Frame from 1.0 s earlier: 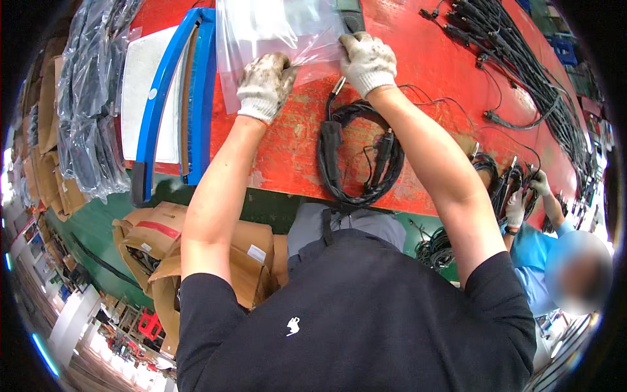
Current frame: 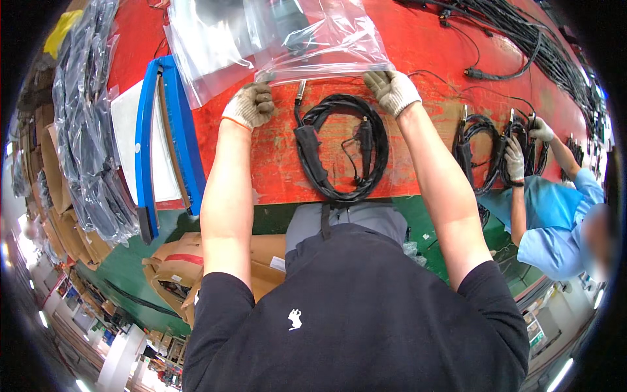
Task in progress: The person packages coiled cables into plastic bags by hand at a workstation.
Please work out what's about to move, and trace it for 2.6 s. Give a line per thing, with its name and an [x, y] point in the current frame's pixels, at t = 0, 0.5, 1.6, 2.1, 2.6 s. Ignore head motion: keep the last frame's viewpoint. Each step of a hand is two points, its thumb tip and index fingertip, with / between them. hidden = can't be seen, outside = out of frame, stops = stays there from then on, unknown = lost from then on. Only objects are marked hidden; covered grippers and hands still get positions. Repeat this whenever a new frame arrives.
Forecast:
clear plastic bag: [318, 37] [326, 42] [334, 61] [313, 79] [316, 95]
left hand: [266, 80]/[270, 75] [274, 74]/[281, 70] [298, 122]/[292, 124] [297, 149]/[297, 155] [305, 171]/[308, 176]
right hand: [390, 65]/[378, 62] [388, 70]/[372, 76] [382, 113]/[381, 111] [383, 115]/[381, 112] [388, 122]/[388, 122]

